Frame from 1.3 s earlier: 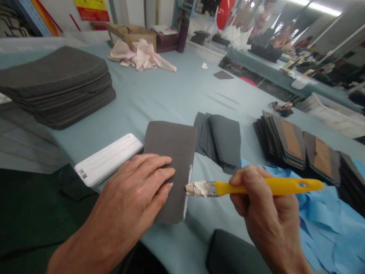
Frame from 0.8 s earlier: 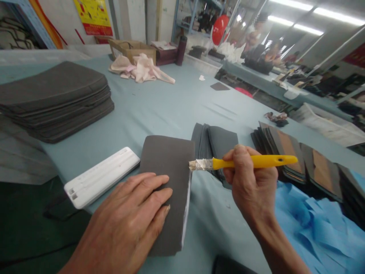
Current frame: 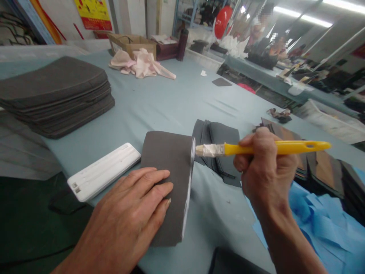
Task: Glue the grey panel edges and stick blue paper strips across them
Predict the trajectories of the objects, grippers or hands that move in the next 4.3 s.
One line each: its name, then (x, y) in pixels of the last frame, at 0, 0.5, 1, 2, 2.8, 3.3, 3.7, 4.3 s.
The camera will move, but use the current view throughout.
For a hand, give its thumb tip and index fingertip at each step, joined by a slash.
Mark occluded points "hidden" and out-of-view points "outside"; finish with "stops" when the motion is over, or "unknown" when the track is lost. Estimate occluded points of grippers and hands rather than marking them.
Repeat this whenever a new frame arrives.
yellow-handled glue brush: (258, 148) (252, 151) (267, 161) (157, 124) (175, 163) (192, 198) (179, 188) (176, 207)
left hand: (161, 198)/(173, 190) (160, 198)/(172, 190) (176, 206)/(180, 189) (176, 210)/(177, 188) (178, 173)/(169, 190) (194, 137)/(179, 163) (194, 139)/(170, 169) (189, 141)/(175, 171)
right hand: (251, 124)/(241, 148) (251, 130)/(236, 150) (257, 129)/(236, 156) (140, 110)/(150, 133) unknown

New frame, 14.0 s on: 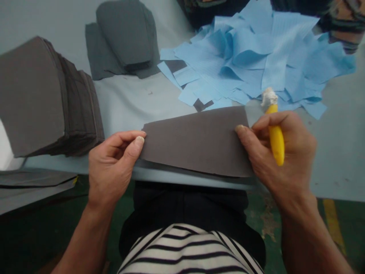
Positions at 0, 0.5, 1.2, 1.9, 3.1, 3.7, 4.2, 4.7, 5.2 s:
yellow-handled glue brush: (274, 127) (274, 124) (273, 119) (266, 127) (264, 123) (262, 121) (262, 121) (263, 123) (259, 123)
tapered grey panel: (198, 142) (205, 131) (196, 136) (195, 142) (193, 140) (194, 139) (196, 140) (195, 143) (194, 144)
left hand: (143, 138)/(144, 135) (137, 127)/(139, 121) (149, 131)/(149, 124) (151, 139)/(150, 134) (148, 138)/(146, 131) (149, 136)/(146, 129) (150, 138)/(147, 130) (152, 140)/(149, 133) (152, 140)/(151, 135)

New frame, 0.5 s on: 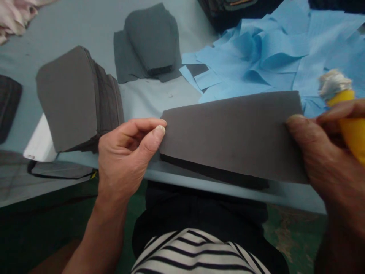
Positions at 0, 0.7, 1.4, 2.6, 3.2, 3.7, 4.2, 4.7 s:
yellow-handled glue brush: (314, 134) (313, 128) (302, 136) (299, 131) (295, 129) (295, 129) (297, 132) (293, 131)
tapered grey panel: (234, 137) (219, 141) (217, 147) (214, 145) (215, 144) (217, 145) (216, 148) (216, 149)
left hand: (163, 129)/(165, 124) (171, 133)/(171, 127) (172, 141)/(170, 136) (167, 140)/(166, 133) (168, 138)/(166, 131) (171, 141)/(167, 132) (173, 142)/(169, 135) (173, 142)/(171, 137)

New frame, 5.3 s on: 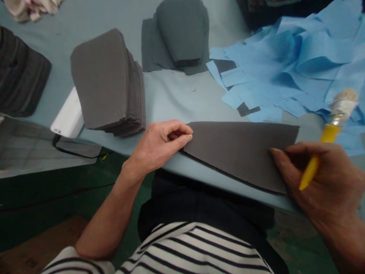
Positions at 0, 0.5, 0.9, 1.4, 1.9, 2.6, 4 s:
yellow-handled glue brush: (327, 139) (327, 139) (327, 139) (323, 141) (342, 146) (301, 143) (271, 135)
tapered grey panel: (240, 153) (240, 151) (240, 150) (236, 151) (234, 150) (231, 148) (223, 147)
left hand: (190, 137)/(192, 139) (188, 140)/(191, 140) (188, 140)/(191, 142) (186, 139)/(191, 141) (185, 137)/(192, 138) (186, 136)/(191, 135) (231, 141)/(237, 140)
right hand: (269, 147)/(288, 150) (263, 146)/(295, 153) (271, 148)/(291, 154) (266, 148)/(287, 151) (271, 150)/(289, 154) (272, 149)/(270, 149) (247, 142)/(240, 135)

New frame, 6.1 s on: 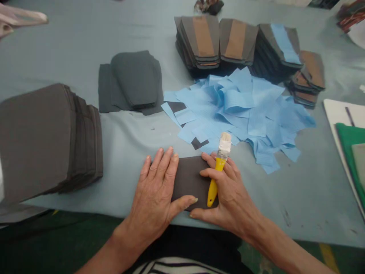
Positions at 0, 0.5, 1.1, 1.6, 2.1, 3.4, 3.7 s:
yellow-handled glue brush: (218, 169) (219, 170) (249, 190) (234, 194) (233, 194) (259, 196) hidden
tapered grey panel: (188, 181) (184, 183) (193, 190) stops
left hand: (195, 197)/(178, 158) (220, 245)/(194, 182) (221, 239)/(194, 181) (214, 231)/(194, 182) unknown
right hand: (189, 205)/(200, 177) (191, 202)/(200, 179) (209, 225)/(220, 193) (202, 221)/(213, 202) (202, 222)/(212, 202) (213, 214)/(229, 204) unknown

